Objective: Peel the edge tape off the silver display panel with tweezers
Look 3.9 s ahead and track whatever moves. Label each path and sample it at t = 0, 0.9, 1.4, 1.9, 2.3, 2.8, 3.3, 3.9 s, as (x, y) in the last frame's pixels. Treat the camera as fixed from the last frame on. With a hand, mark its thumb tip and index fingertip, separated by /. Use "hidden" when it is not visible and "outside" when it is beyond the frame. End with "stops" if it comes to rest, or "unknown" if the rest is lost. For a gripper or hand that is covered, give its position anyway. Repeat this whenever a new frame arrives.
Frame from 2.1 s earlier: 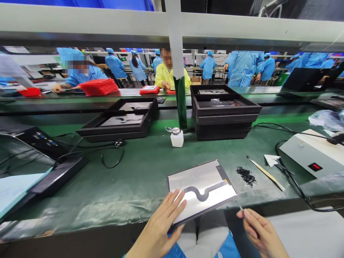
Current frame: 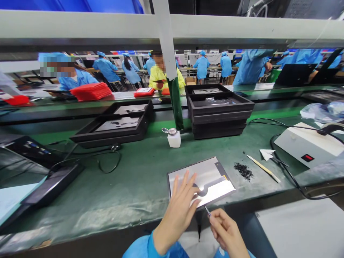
metal tweezers: (209, 214) (211, 214) (215, 213) (220, 211) (224, 209) (231, 207) (237, 207) (245, 203)
left hand: (194, 197)/(199, 196) (177, 217)/(182, 201) stops
right hand: (211, 215)/(209, 222) (215, 212)/(209, 222) (218, 210)/(212, 221) (223, 209)/(218, 219) (228, 207)/(223, 218) (233, 204)/(228, 214) (237, 202)/(235, 214) (244, 198)/(238, 206)

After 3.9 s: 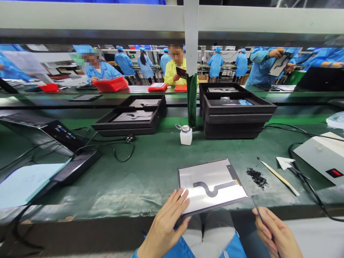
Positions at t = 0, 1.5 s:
metal tweezers: (259, 212) (279, 205)
right hand: (259, 207)/(251, 214) (280, 203)/(273, 207)

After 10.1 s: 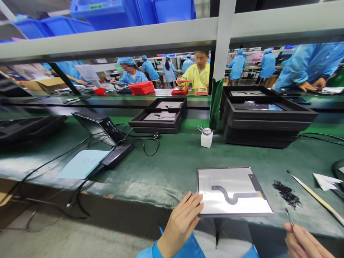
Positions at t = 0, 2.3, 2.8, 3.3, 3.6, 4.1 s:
silver display panel: (232, 191) hidden (223, 180) (232, 191) stops

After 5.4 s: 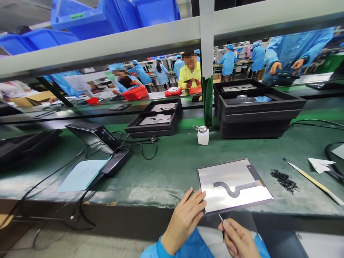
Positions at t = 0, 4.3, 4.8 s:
metal tweezers: (222, 221) (234, 216) (232, 217)
right hand: (226, 221)/(218, 231) (238, 217)/(231, 230) (236, 218)/(228, 228)

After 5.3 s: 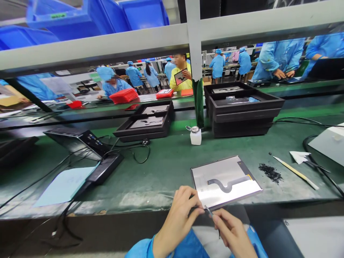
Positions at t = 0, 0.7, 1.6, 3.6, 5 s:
silver display panel: (224, 182) (224, 182) (225, 184) (205, 180) (206, 179)
metal tweezers: (211, 214) (206, 219) (213, 225) hidden (239, 219)
left hand: (202, 207)/(202, 212) (197, 212)/(199, 219) (194, 207)/(211, 188) (214, 211)/(219, 192) (216, 208)/(223, 191)
right hand: (213, 214)/(212, 224) (209, 217)/(202, 230) (216, 224)/(209, 234) unknown

